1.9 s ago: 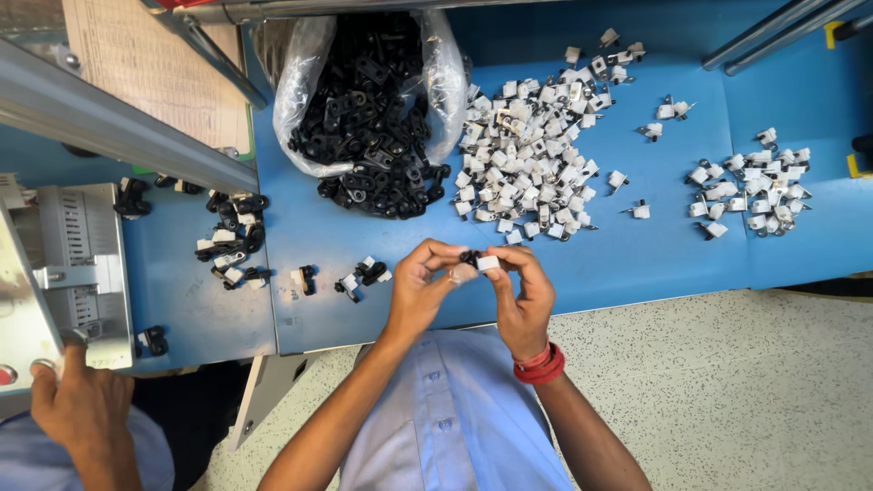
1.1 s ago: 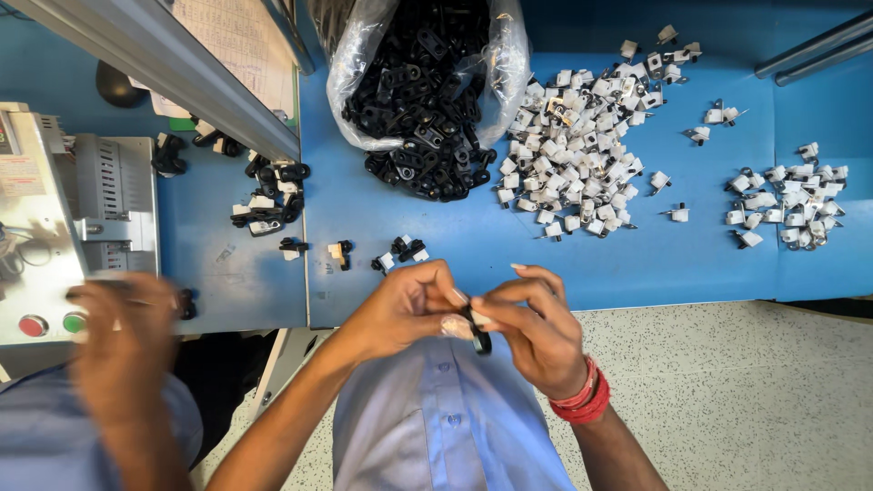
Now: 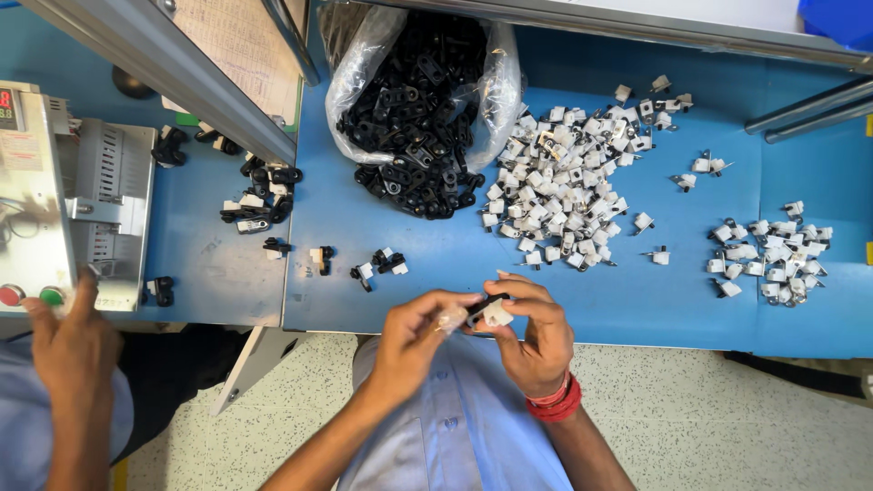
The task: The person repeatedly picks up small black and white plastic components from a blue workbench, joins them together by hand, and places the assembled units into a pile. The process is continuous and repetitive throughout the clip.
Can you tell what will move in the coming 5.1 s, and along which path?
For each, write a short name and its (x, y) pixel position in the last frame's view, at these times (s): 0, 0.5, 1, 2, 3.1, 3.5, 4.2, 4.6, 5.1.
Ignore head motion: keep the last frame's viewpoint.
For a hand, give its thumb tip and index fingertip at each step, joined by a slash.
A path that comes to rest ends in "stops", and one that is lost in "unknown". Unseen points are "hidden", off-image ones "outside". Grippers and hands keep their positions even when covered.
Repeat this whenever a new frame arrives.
black plastic lever: (484, 304) (460, 308) (433, 326) (461, 298) (385, 244) (359, 226) stops
white plastic block: (496, 315) (469, 326) (434, 355) (464, 326) (387, 258) (361, 236) stops
black plastic lever: hidden hidden hidden hidden (382, 179) (453, 270) (387, 329) (421, 311) (483, 297)
white plastic block: hidden hidden hidden hidden (474, 289) (508, 268) (398, 321) (431, 310) (497, 309)
left hand: (461, 317)/(474, 302) (412, 304)/(431, 304) (407, 320)/(412, 313) (437, 317)/(445, 284) (398, 186)/(386, 161) (441, 276)/(443, 244) (386, 312)/(404, 314) (409, 324)/(405, 308) (472, 302)/(479, 302)
right hand: (483, 319)/(510, 301) (427, 312)/(469, 316) (399, 374)/(418, 337) (436, 348)/(461, 305) (459, 291)/(475, 279) (508, 273)/(503, 256) (409, 318)/(398, 306) (436, 318)/(425, 293) (491, 314)/(504, 297)

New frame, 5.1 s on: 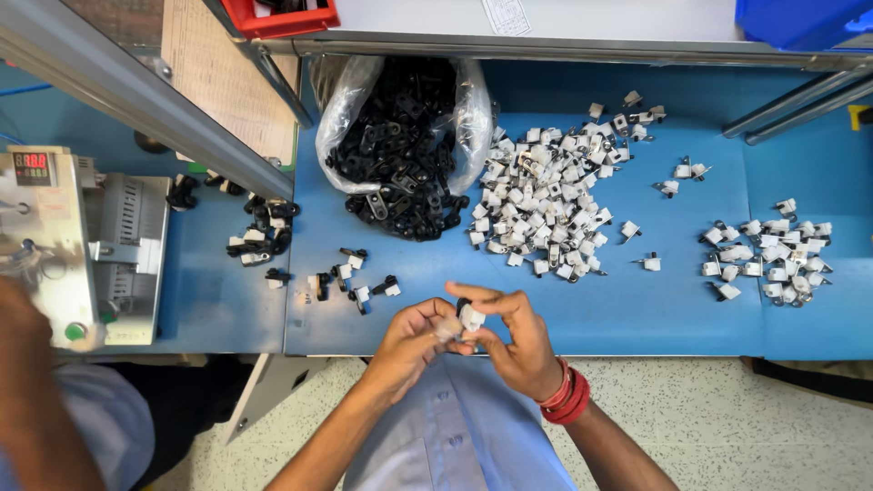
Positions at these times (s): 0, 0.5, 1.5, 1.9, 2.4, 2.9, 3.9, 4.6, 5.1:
black plastic lever: (462, 308) (430, 313) (378, 309) (434, 321) (433, 308) hidden hidden hidden hidden
white plastic block: (472, 318) (446, 319) (396, 329) (443, 344) (442, 327) hidden hidden hidden hidden
bunch of assembled black-and-white units: (355, 285) (355, 285) (355, 285) (355, 285) (355, 285) (336, 282) (205, 230) stops
bunch of black plastic levers: (409, 213) (409, 213) (409, 213) (409, 213) (409, 213) (409, 213) (409, 213) (405, 233) (394, 233)
left hand: (455, 316)/(462, 315) (423, 318)/(433, 317) (373, 280)/(377, 300) (410, 330)/(423, 310) (409, 325)/(422, 303) (322, 287)/(300, 251) (243, 280)/(217, 271) (379, 207)/(339, 193) (361, 218)/(345, 200)
right hand: (468, 323)/(478, 305) (434, 320)/(445, 301) (381, 347)/(393, 315) (434, 363)/(443, 330) (430, 335)/(440, 307) (356, 310)/(352, 275) (369, 290)/(362, 268) (421, 240)/(446, 191) (409, 231)/(433, 194)

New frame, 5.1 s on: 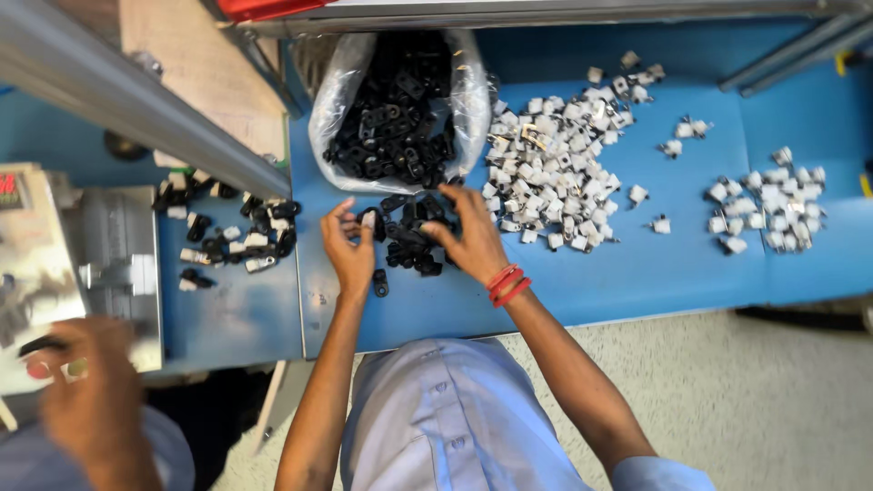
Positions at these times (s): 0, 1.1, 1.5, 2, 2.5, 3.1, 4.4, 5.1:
bunch of black plastic levers: (409, 232) (425, 240) stops
black plastic lever: hidden (425, 257) (440, 319) hidden hidden (490, 286) (469, 294) (495, 308)
white plastic block: hidden (469, 271) (428, 324) (478, 309) (518, 298) (501, 291) (491, 298) (505, 327)
left hand: (371, 219)/(352, 202) (416, 264)/(410, 242) (430, 310)/(433, 292) (467, 336)/(473, 318) (510, 290)/(516, 270) (471, 307)/(476, 300) (442, 309)/(454, 299) (471, 321)/(482, 299)
right hand: (429, 230)/(448, 189) (467, 279)/(471, 261) (450, 308)/(440, 294) (490, 296)/(478, 290) (523, 299)/(534, 277) (484, 300)/(509, 266) (471, 299)/(490, 288) (491, 350)/(504, 313)

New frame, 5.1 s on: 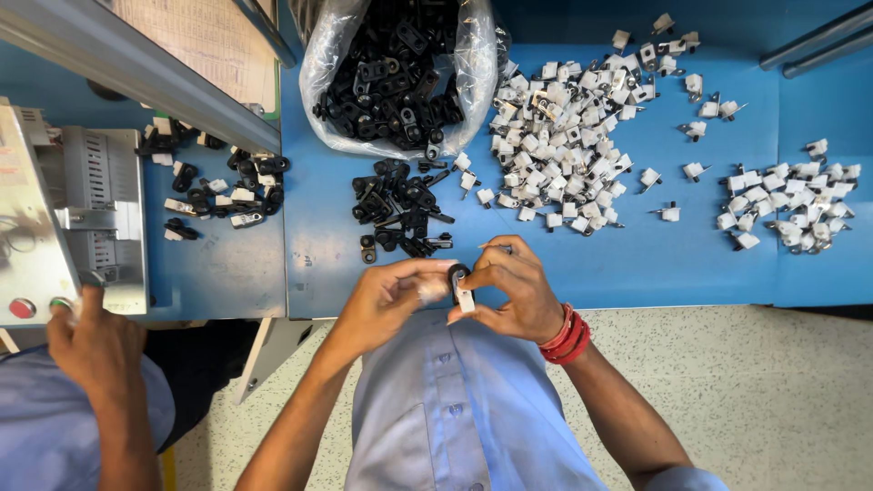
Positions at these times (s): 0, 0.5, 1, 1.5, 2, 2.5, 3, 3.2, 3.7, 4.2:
black plastic lever: (457, 278) (434, 271) (417, 269) (330, 247) (245, 226) stops
white plastic block: (465, 300) (433, 296) (428, 270) (337, 253) (247, 236) stops
black plastic lever: hidden hidden hidden hidden (419, 241) (421, 269) (422, 295) (416, 305) (417, 269) (430, 270)
white plastic block: hidden hidden hidden (473, 215) (473, 265) (431, 256) (432, 283) (432, 298) (432, 273) (437, 278)
left hand: (435, 289)/(449, 268) (415, 281)/(425, 263) (405, 280)/(413, 250) (310, 222)/(301, 191) (433, 245)/(429, 228) (411, 269)/(411, 250) (416, 270)/(427, 273) (420, 272)/(435, 289) (416, 290)/(401, 265) (401, 287)/(412, 272)
right hand: (451, 322)/(468, 285) (407, 311)/(438, 280) (422, 280)/(417, 248) (480, 217)/(473, 193) (470, 269)/(476, 255) (433, 260)/(433, 242) (446, 280)/(434, 274) (445, 293)/(434, 292) (428, 285)/(430, 254) (425, 288)/(448, 273)

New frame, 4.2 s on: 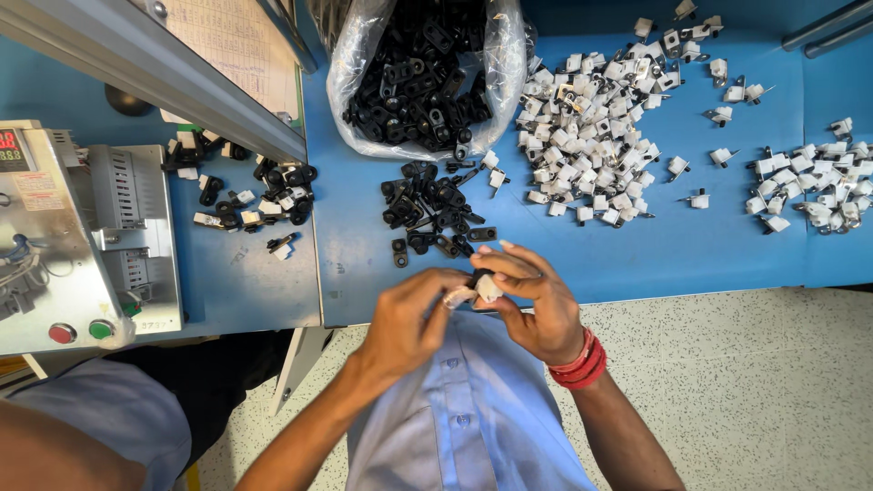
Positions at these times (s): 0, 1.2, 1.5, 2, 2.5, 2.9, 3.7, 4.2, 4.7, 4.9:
black plastic lever: (477, 280) (478, 298) (475, 293) (484, 287) (459, 298) (448, 319) (292, 241) stops
white plastic block: (488, 288) (488, 322) (481, 322) (491, 311) (468, 319) (450, 311) (300, 235) stops
black plastic lever: (400, 252) (400, 252) (400, 252) (400, 252) (400, 252) (400, 252) (389, 260) (469, 312) (477, 335) (458, 289)
white plastic block: hidden hidden hidden hidden hidden hidden (510, 236) (469, 297) (475, 320) (473, 290)
left hand: (446, 298)/(457, 282) (457, 291)/(467, 290) (463, 296)/(473, 285) (464, 298)/(474, 279) (448, 275)/(445, 281) (431, 309)/(442, 288) (394, 259)/(390, 240) (444, 315)/(449, 294) (459, 329)/(451, 314) (449, 305)/(447, 291)
right hand: (477, 299)/(503, 282) (477, 340)/(485, 305) (469, 340)/(485, 303) (473, 330)/(494, 291) (458, 332)/(472, 301) (468, 313)/(464, 271) (502, 243)/(506, 231) (472, 304)/(468, 285) (483, 323)/(467, 308) (476, 297)/(474, 273)

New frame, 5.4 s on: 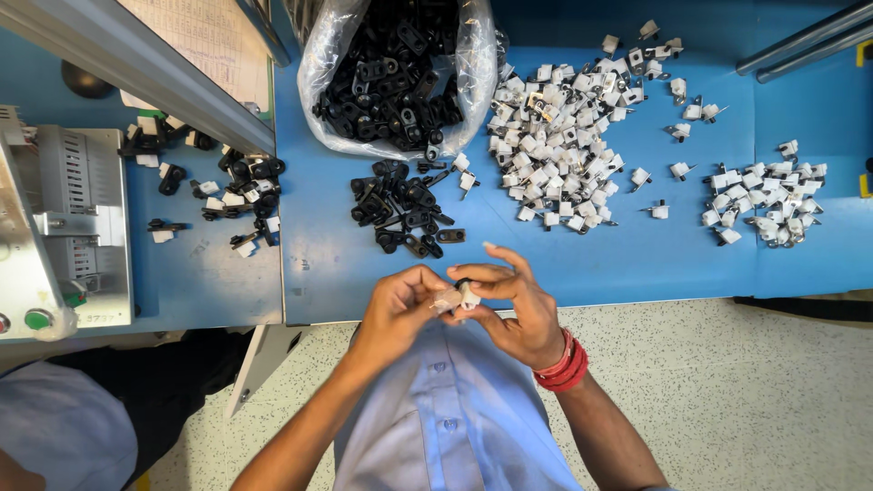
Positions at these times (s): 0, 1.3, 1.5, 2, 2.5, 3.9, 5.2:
black plastic lever: (464, 286) (440, 286) (453, 285) (481, 287) (424, 277) hidden hidden
white plastic block: (469, 297) (465, 305) (470, 308) (471, 306) (451, 292) (276, 207) (276, 207)
left hand: (452, 294)/(457, 291) (429, 276)/(441, 278) (450, 292)/(454, 281) (454, 298)/(458, 279) (411, 286)/(417, 263) (476, 256)/(484, 231) (389, 320)/(406, 309)
right hand: (461, 309)/(481, 291) (456, 319)/(459, 295) (460, 318)/(467, 293) (470, 312)/(481, 292) (448, 301)/(450, 276) (526, 242)/(529, 223) (421, 324)/(400, 319)

